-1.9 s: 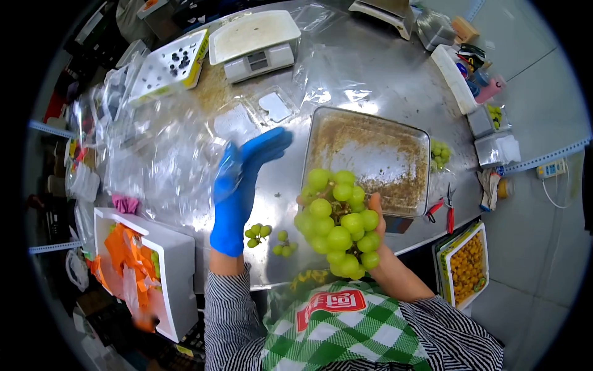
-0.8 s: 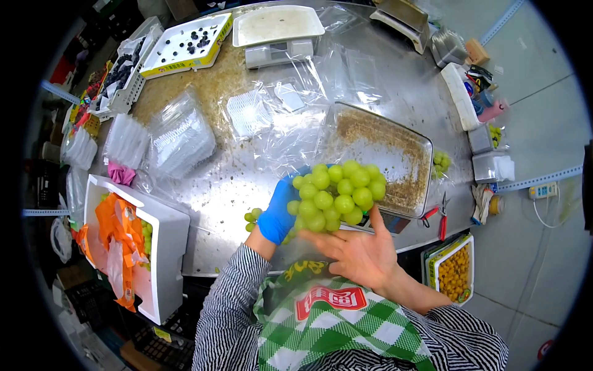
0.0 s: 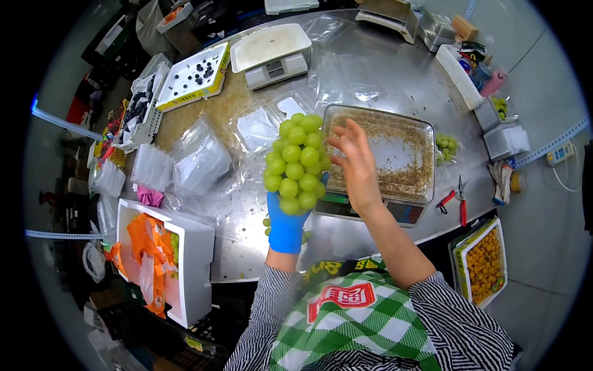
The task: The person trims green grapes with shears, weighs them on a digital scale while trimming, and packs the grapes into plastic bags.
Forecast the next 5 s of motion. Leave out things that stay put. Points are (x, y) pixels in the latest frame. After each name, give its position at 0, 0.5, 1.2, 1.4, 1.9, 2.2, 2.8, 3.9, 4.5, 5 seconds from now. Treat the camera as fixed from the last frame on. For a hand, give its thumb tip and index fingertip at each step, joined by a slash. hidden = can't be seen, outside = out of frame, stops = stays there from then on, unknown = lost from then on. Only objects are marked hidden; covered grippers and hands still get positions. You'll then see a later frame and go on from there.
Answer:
large bunch of green grapes: (296, 162) (316, 172) (348, 189) (351, 203) (326, 226) (303, 223) (318, 204) (308, 194) (301, 191) (298, 186)
clear plastic bag: (258, 165) (217, 185) (191, 178) (217, 89) (231, 75) (271, 139) (279, 141) (266, 144) (254, 143) (262, 144)
left hand: (316, 175)/(305, 155) (274, 181)/(290, 160) (254, 188)/(267, 165) (206, 160)/(197, 146) (175, 95)/(179, 72) (271, 150)/(274, 136) (257, 163)/(262, 148) (252, 169)/(257, 154) (259, 173)/(265, 159) (258, 183)/(266, 169)
right hand: (349, 139)/(347, 122) (331, 161)/(339, 128) (398, 167)/(334, 157) (392, 177)/(328, 173) (353, 185)/(285, 196) (353, 176)/(283, 184) (353, 172)/(298, 174) (326, 169)/(295, 165) (328, 167)/(293, 163) (326, 157)/(290, 157)

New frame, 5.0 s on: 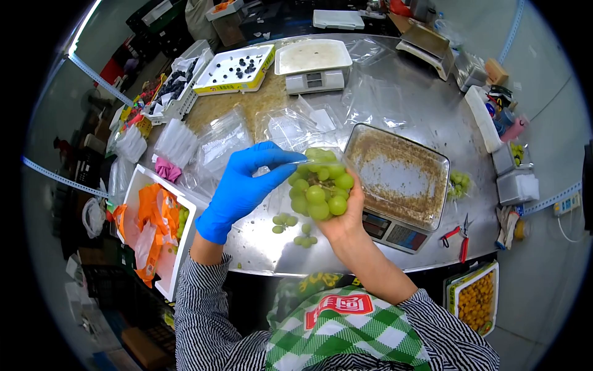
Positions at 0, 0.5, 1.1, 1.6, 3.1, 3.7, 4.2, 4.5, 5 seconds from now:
large bunch of green grapes: (321, 185) (321, 183) (328, 183) (323, 185) (275, 177) (262, 170) (255, 171) (251, 176) (247, 182)
clear plastic bag: (301, 137) (309, 140) (310, 150) (315, 160) (273, 165) (261, 156) (244, 155) (241, 162) (236, 169)
left hand: (290, 170)/(299, 160) (302, 190)/(308, 160) (323, 220)/(329, 157) (299, 149)/(306, 133) (250, 169)/(273, 155) (233, 171)/(252, 152) (228, 174)/(248, 154) (224, 180)/(244, 161) (222, 186)/(242, 167)
right hand: (351, 164)/(320, 157) (350, 160)/(321, 156) (353, 159)/(328, 154) (348, 161)/(319, 158) (255, 151)/(271, 162) (240, 193)/(234, 154) (250, 203)/(241, 182) (242, 203)/(243, 190) (241, 204)/(245, 191)

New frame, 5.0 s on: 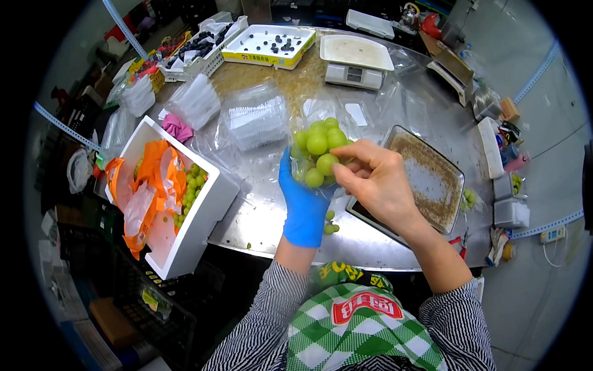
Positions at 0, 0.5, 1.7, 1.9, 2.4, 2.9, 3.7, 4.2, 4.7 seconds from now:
large bunch of green grapes: (318, 151) (321, 154) (319, 148) (316, 147) (314, 147) (306, 149) (307, 155) (313, 157) (288, 151)
clear plastic bag: (322, 133) (323, 137) (325, 135) (324, 132) (324, 131) (317, 132) (305, 136) (311, 147) (285, 142)
single green grape: hidden hidden hidden hidden hidden hidden (323, 179) (331, 193) (325, 179)
left hand: (287, 148)/(314, 134) (288, 150)/(315, 134) (286, 151)/(312, 135) (284, 153)/(305, 136) (284, 156)/(299, 141) (283, 160)/(294, 144) (275, 168)/(296, 145) (284, 166)/(299, 152) (260, 163)/(279, 146)
right hand: (337, 169)/(337, 156) (341, 168)/(342, 157) (344, 187)/(340, 170) (338, 182)/(341, 166) (340, 182)/(339, 164) (348, 196)/(345, 184) (328, 200)/(343, 175) (326, 201)/(338, 182) (303, 199)/(314, 172)

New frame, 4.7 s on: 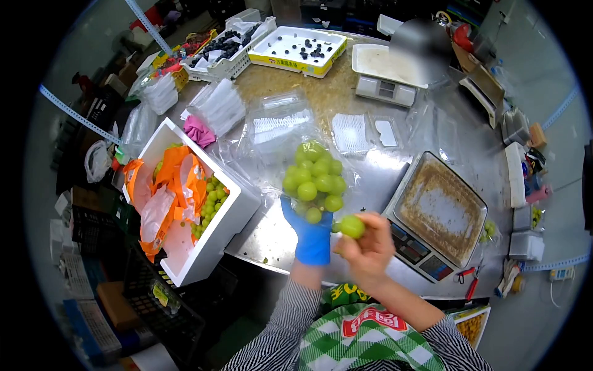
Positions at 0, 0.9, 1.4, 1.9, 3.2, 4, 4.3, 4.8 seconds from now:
large bunch of green grapes: (314, 180) (353, 172) (370, 182) (354, 185) (342, 189) (343, 192) (342, 188) (350, 170)
clear plastic bag: (312, 170) (362, 164) (373, 171) (356, 172) (345, 172) (345, 175) (345, 175) (354, 159)
red-handled shears: (472, 277) (476, 273) (465, 292) (377, 283) (367, 277) (363, 278) (373, 284) (386, 282)
left hand: (284, 191)/(305, 173) (331, 174)/(348, 161) (338, 183)/(361, 168) (318, 191)/(339, 174) (314, 194)/(328, 182) (310, 196)/(326, 183) (311, 189)/(329, 177) (315, 171)/(336, 157)
right hand: (327, 245)/(341, 218) (468, 269)/(484, 275) (474, 280)/(473, 282) (392, 300)/(368, 287) (375, 286)/(357, 283) (375, 276)/(351, 282) (381, 290)/(360, 284) (382, 292)/(389, 274)

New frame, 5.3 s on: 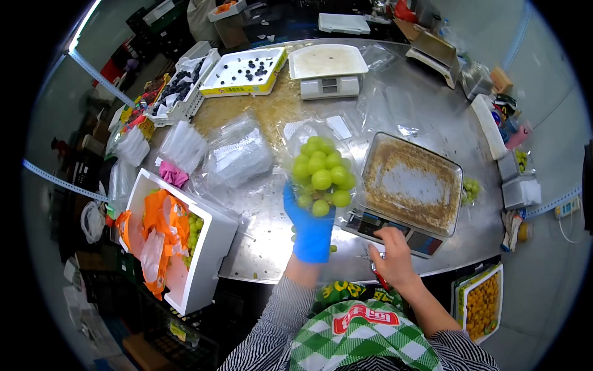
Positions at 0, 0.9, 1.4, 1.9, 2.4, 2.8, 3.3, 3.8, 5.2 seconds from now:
large bunch of green grapes: (321, 174) (303, 171) (307, 178) (368, 160) (402, 121) (427, 104) (434, 117) (430, 149) (436, 177)
clear plastic bag: (320, 162) (299, 163) (304, 166) (365, 147) (405, 109) (432, 92) (439, 97) (438, 111) (440, 182)
left hand: (286, 181)/(308, 162) (259, 186)/(267, 169) (263, 189)/(280, 169) (331, 161)/(350, 146) (368, 96)/(397, 99) (404, 74)/(417, 86) (409, 68)/(402, 69) (395, 63)/(402, 66) (519, 240)/(522, 211)
right hand: (373, 252)/(377, 239) (373, 285)/(381, 257) (372, 249)/(388, 222) (390, 123)/(389, 119) (430, 58)/(425, 56) (458, 43)/(447, 46) (478, 51)/(464, 52) (478, 61)/(467, 64) (505, 215)/(500, 211)

